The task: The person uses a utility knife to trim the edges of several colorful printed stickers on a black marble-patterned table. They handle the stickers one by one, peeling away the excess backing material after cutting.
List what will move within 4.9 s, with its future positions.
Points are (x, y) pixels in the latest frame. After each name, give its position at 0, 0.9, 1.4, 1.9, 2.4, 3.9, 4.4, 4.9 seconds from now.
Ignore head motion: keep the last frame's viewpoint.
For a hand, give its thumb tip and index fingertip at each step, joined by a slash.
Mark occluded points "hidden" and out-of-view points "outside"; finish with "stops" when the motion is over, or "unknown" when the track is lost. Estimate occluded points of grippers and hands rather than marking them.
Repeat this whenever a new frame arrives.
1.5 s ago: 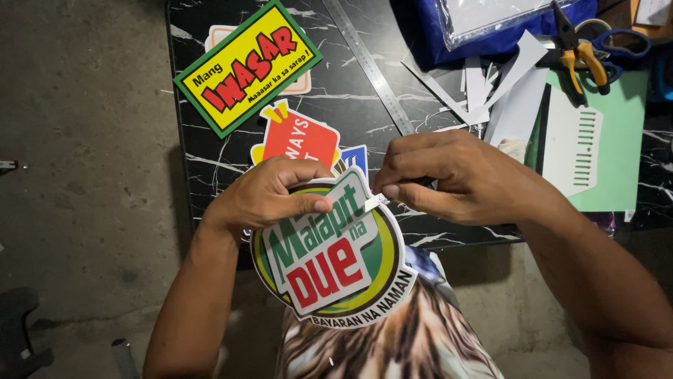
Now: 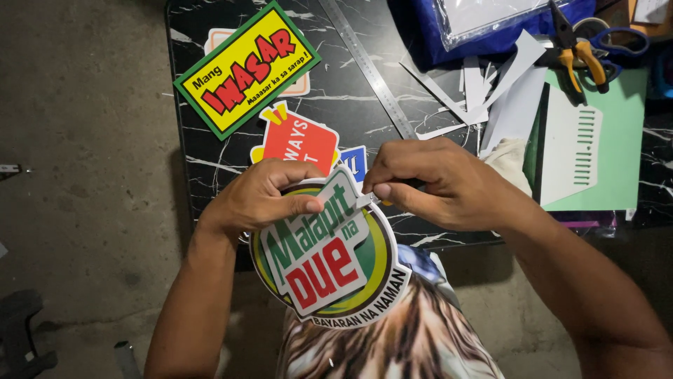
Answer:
yellow and black utility knife: (419, 186) (417, 188) (416, 192) (418, 199) (419, 208) (414, 204) (415, 211) (413, 215)
left hand: (319, 207)/(331, 195) (313, 206)/(327, 194) (314, 208)/(328, 195) (311, 203)/(323, 196) (306, 204)/(320, 193) (303, 201)/(315, 194) (302, 202)/(313, 194) (299, 199)/(304, 198)
right hand: (379, 191)/(370, 191) (375, 189)/(371, 193) (377, 194)/(373, 195) (382, 204)/(380, 203) (389, 223)/(388, 222) (386, 216)/(377, 209) (389, 222)/(381, 215) (391, 241)/(381, 226)

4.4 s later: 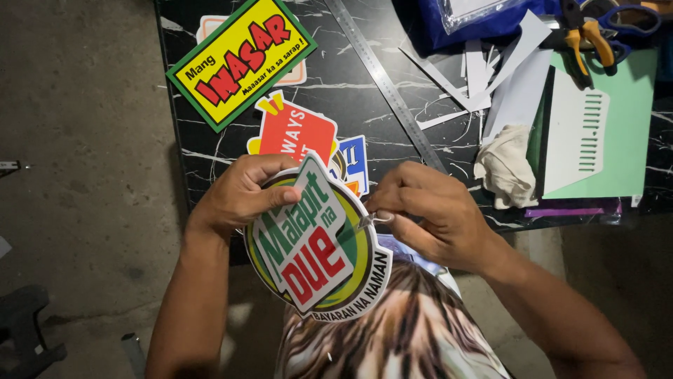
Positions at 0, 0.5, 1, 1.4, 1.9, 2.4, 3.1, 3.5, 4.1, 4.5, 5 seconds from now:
round "Malapit na Due" sticker: (312, 240) (310, 238) (316, 244) (312, 235) (300, 177) (356, 225) (373, 250) (374, 258) (376, 262) stops
yellow and black utility knife: (412, 204) (411, 209) (416, 207) (416, 179) (460, 194) (546, 276) (492, 285) (497, 289) (498, 297) (510, 292) (502, 295)
left hand: (297, 196)/(308, 188) (293, 193)/(299, 191) (303, 196)/(315, 187) (296, 184)/(310, 175) (269, 172)/(273, 157) (313, 248)/(314, 222) (337, 290)/(338, 256) (345, 294)/(340, 264) (344, 308)/(343, 269) (344, 316)/(342, 271) (352, 307)/(345, 274)
right hand: (386, 216)/(377, 210) (388, 235)/(377, 220) (388, 242)/(382, 225) (409, 180)/(393, 171) (455, 196)/(475, 137) (511, 258)/(531, 183) (448, 251)/(491, 227) (450, 255)/(495, 230) (457, 265)/(497, 236) (465, 268)/(513, 239) (454, 276)/(493, 237)

